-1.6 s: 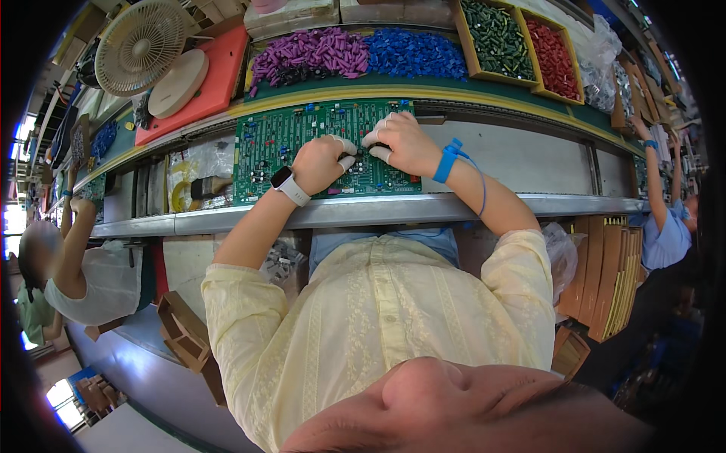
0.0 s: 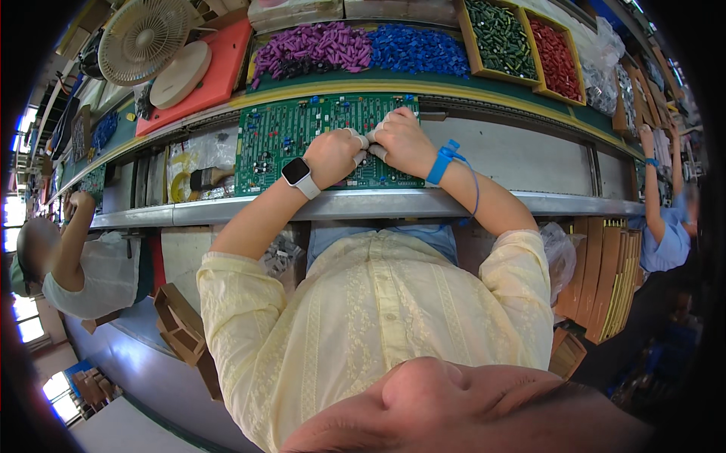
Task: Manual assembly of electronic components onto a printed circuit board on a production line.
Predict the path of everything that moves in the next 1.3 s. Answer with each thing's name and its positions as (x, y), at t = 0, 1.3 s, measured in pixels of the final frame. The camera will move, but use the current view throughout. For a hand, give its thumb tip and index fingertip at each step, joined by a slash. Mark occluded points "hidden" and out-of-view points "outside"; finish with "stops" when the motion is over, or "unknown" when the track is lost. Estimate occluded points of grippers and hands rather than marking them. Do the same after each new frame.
left hand: (361, 155)/(360, 149) (249, 202)/(246, 194)
right hand: (378, 148)/(372, 141) (519, 315)/(524, 310)

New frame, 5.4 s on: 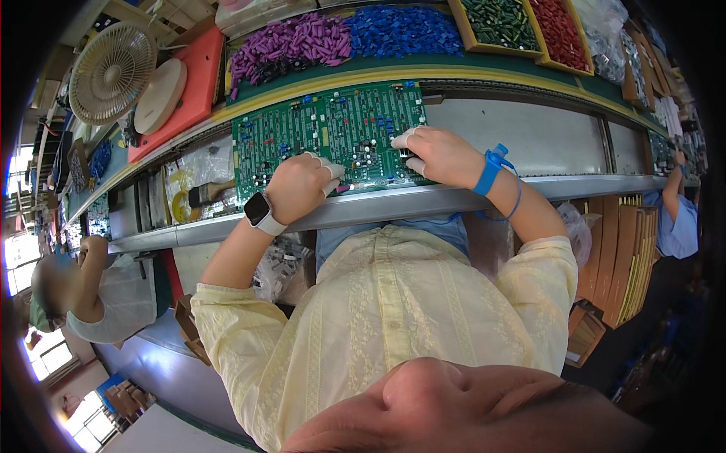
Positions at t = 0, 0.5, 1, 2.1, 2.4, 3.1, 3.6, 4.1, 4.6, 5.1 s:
green printed circuit board: (331, 138) (331, 138) (333, 141) (377, 136) stops
small blue component: hidden hidden hidden (384, 61) (367, 73) (352, 125) (350, 122) (352, 123) (357, 129) (357, 129)
small blue component: hidden hidden hidden hidden hidden (335, 102) (336, 111) (346, 121) stops
left hand: (333, 181)/(337, 176) (331, 185)/(335, 180) (247, 164)/(239, 148) (363, 44)/(360, 38) (361, 46)/(356, 41) (334, 109)/(330, 99) (334, 115)/(333, 107) (342, 127)/(341, 120) (344, 129)/(342, 125) (344, 129)/(342, 127)
right hand: (411, 163)/(398, 147) (412, 162)/(399, 146) (399, 98)/(385, 84) (385, 66)/(387, 61) (375, 80)/(376, 78) (360, 126)/(353, 124) (359, 123)/(353, 119) (360, 123)/(355, 118) (373, 90)/(371, 85) (385, 59)/(388, 55)

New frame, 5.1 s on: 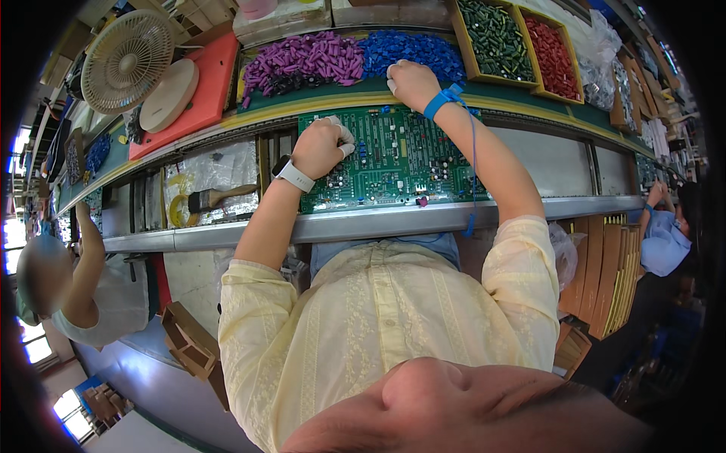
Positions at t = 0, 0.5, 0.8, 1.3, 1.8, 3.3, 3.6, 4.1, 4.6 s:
purple capacitor: hidden hidden hidden hidden (307, 74) (321, 205) (323, 207) (327, 204) (330, 202)
left hand: (350, 147)/(348, 145) (331, 109)/(330, 103) (309, 63)/(301, 55) (320, 62)/(310, 58) (313, 79)/(303, 73) (315, 208)/(317, 199) (317, 210)/(322, 203) (329, 197)/(332, 182) (355, 121)/(353, 109)
right hand: (391, 82)/(394, 79) (372, 105)/(370, 103) (356, 126)/(354, 121) (362, 136)/(354, 133) (364, 136)/(358, 134) (554, 78)/(557, 68) (511, 73)/(512, 57) (424, 181)/(415, 167) (416, 189)/(412, 178)

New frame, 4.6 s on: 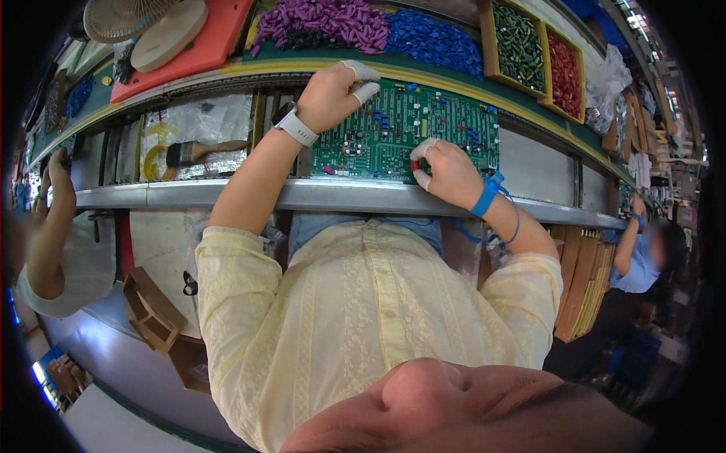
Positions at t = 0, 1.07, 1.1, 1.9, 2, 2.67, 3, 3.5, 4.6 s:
dark green capacitor: hidden (525, 64) (525, 64) (409, 97) (397, 107) (356, 132) (355, 135) (358, 138) hidden
left hand: (375, 90)/(374, 78) (351, 84)/(352, 74) (350, 84)/(351, 74) (395, 115)/(403, 93) (391, 121)/(398, 102) (349, 139)/(350, 129) stops
right hand: (420, 171)/(419, 158) (523, 67)/(529, 60) (522, 65)/(528, 58) (416, 100)/(407, 83) (399, 107)/(391, 90) (382, 130)/(380, 114) (385, 133)/(379, 123) (379, 134)/(374, 127) (371, 138)/(369, 135)

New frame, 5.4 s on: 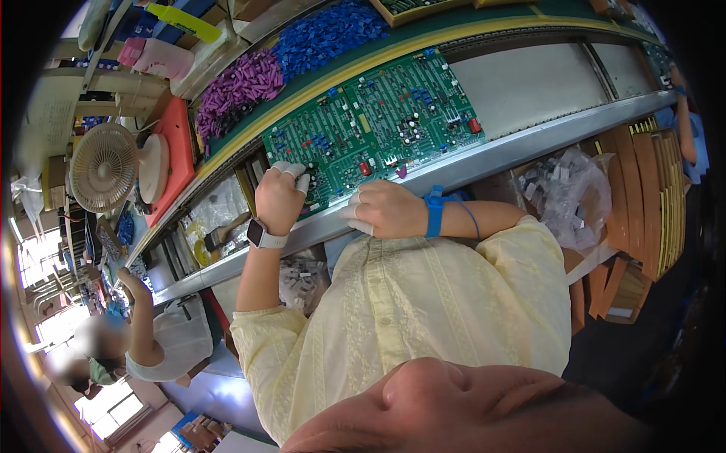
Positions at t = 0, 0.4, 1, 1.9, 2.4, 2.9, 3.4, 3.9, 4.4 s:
gray rectangular component: hidden hidden hidden hidden hidden hidden (602, 192) (468, 166) (382, 140)
left hand: (305, 179)/(302, 171) (277, 206)/(273, 191) (277, 298)/(276, 296) (288, 299)/(285, 299) (259, 297)/(257, 291) (297, 199)/(294, 187) (303, 205)/(301, 197) (303, 205)/(300, 199) (302, 200)/(302, 190)
right hand: (355, 225)/(345, 217) (361, 222)/(353, 214) (467, 201)/(456, 201) (596, 207)/(596, 205) (595, 200)/(595, 197) (593, 196)/(594, 192) (600, 186)/(591, 174) (474, 172)/(451, 146) (390, 156)/(369, 134)

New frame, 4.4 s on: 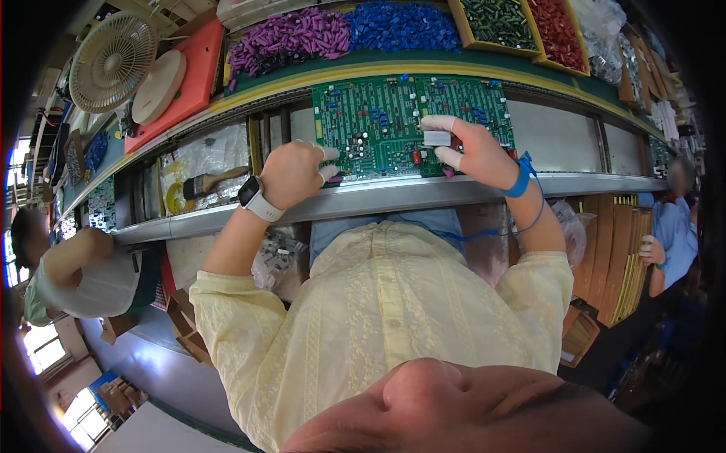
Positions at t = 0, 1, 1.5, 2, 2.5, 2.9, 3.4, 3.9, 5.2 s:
gray rectangular component: (437, 138) (406, 141) (405, 138) (405, 140) hidden hidden hidden hidden hidden
left hand: (327, 169)/(328, 159) (350, 140)/(370, 136) (351, 135)/(370, 130) (327, 92)/(334, 77) (327, 90)/(330, 77) (314, 85)/(316, 73) (309, 86)/(310, 76) (314, 91)/(317, 80) (319, 105)/(324, 95)
right hand: (440, 155)/(426, 129) (411, 151)/(400, 132) (411, 150)/(400, 131) (409, 152)/(398, 134) (381, 166)/(369, 145) (322, 217)/(320, 185) (407, 193)/(417, 168) (549, 161)/(552, 155) (388, 128)/(390, 126)

